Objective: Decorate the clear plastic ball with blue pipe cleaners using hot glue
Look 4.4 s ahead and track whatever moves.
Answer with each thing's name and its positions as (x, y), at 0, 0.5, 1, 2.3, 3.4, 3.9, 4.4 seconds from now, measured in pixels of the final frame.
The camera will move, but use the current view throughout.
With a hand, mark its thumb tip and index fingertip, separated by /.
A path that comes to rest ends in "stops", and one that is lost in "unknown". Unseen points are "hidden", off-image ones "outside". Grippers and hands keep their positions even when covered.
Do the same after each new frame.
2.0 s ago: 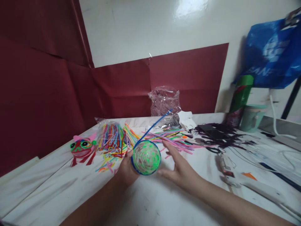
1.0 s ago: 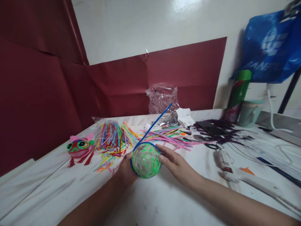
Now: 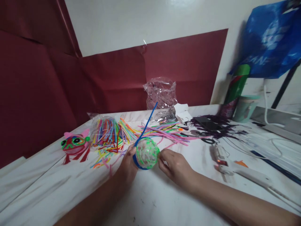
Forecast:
clear plastic ball with green specks: (147, 153) (144, 152) (144, 153) (155, 165) (159, 168) stops
blue pipe cleaner: (140, 137) (138, 136) (153, 148) (171, 166) (175, 167) (174, 167) (174, 171)
left hand: (137, 147)/(144, 140) (133, 145)/(140, 141) (143, 158)/(138, 141) (157, 177)/(151, 151) (162, 180)/(156, 155) stops
right hand: (160, 158)/(160, 165) (162, 150)/(163, 158) (188, 139)/(186, 137) (168, 171)/(169, 171) (169, 170)/(171, 170) (168, 173)/(171, 172) (168, 175)/(171, 174)

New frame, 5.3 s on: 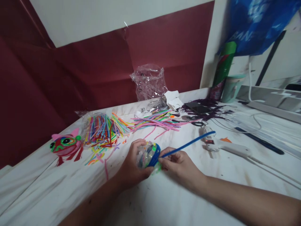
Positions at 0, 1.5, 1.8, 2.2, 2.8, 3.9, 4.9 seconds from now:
clear plastic ball with green specks: (149, 156) (147, 155) (143, 151) (140, 150) (135, 147) (138, 147) (138, 148)
blue pipe cleaner: (163, 156) (149, 143) (142, 136) (137, 134) (133, 133) (142, 137) (143, 138)
white hot glue gun: (219, 144) (219, 144) (219, 144) (221, 139) (196, 132) (171, 150) (172, 150)
left hand: (152, 168)/(146, 145) (144, 157)/(140, 141) (136, 151)/(135, 138) (135, 145)/(133, 136) (130, 145)/(130, 133) (137, 150)/(134, 136) (138, 151)/(134, 136)
right hand: (158, 160)/(159, 160) (159, 154)/(159, 153) (175, 139)/(174, 138) (224, 138)/(220, 133) (197, 139)/(192, 140) (168, 158)/(167, 166) (169, 159)/(167, 166)

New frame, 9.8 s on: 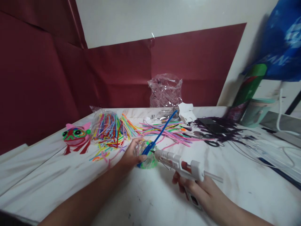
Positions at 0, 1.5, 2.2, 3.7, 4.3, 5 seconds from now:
blue pipe cleaner: (153, 144) (153, 144) (154, 145) (152, 149) (159, 160) (163, 160)
white hot glue gun: (185, 166) (185, 165) (184, 168) (217, 168) (218, 171) (218, 171)
left hand: (147, 157)/(143, 141) (147, 156)/(143, 141) (147, 157)/(143, 141) (146, 161)/(141, 139) (150, 167)/(147, 143) (151, 170)/(149, 145)
right hand: (182, 176)/(178, 183) (182, 176)/(177, 183) (180, 179)/(174, 186) (217, 175)/(219, 170) (157, 161)/(161, 162) (158, 162)/(161, 162)

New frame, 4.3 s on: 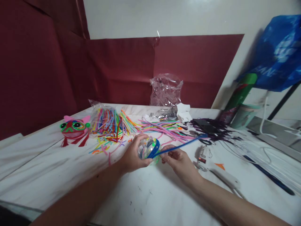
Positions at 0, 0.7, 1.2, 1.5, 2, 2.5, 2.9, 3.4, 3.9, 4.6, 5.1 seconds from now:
clear plastic ball with green specks: (149, 150) (151, 151) (151, 152) (151, 153) (151, 153) (149, 154) (150, 153) (152, 155) stops
blue pipe cleaner: (160, 153) (164, 153) (163, 155) (162, 156) (162, 159) (156, 154) (157, 149) (161, 157) (161, 157) (160, 160) (160, 161)
left hand: (151, 160)/(149, 138) (152, 163)/(151, 140) (153, 162)/(151, 142) (150, 164)/(152, 141) (152, 163)/(151, 143) (150, 160)/(147, 141) (148, 159)/(148, 140) (154, 166)/(151, 144) (153, 165)/(151, 142) (152, 166)/(152, 143) (157, 166)/(154, 146)
right hand: (161, 153)/(163, 155) (161, 154)/(162, 155) (158, 156)/(160, 156) (159, 158)/(161, 158) (156, 161)/(159, 161) (161, 157)/(163, 158) (165, 154)/(166, 154) (163, 157)/(163, 158) (161, 157)/(162, 158) (160, 163)/(162, 162) (159, 164)/(160, 164)

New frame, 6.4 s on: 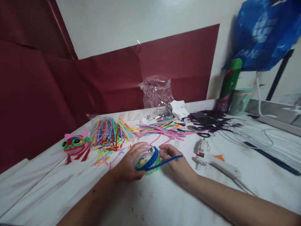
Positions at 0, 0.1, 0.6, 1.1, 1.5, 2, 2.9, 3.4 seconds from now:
clear plastic ball with green specks: (148, 159) (147, 159) (149, 160) (148, 159) (147, 157) (124, 174) (125, 164) (133, 171)
blue pipe cleaner: (149, 168) (149, 169) (150, 170) (149, 169) (148, 168) (110, 154) (114, 145) (120, 152)
left hand: (147, 175)/(150, 150) (148, 175)/(149, 151) (148, 174)/(149, 151) (149, 175)/(150, 150) (147, 172)/(148, 149) (102, 161)/(134, 148) (106, 157)/(137, 148) (114, 163)/(135, 148)
right hand: (158, 153)/(159, 151) (158, 152)/(159, 151) (159, 153)/(160, 151) (157, 159)/(159, 150) (157, 156)/(158, 148) (165, 155)/(163, 159) (152, 163)/(153, 160) (152, 168)/(150, 165)

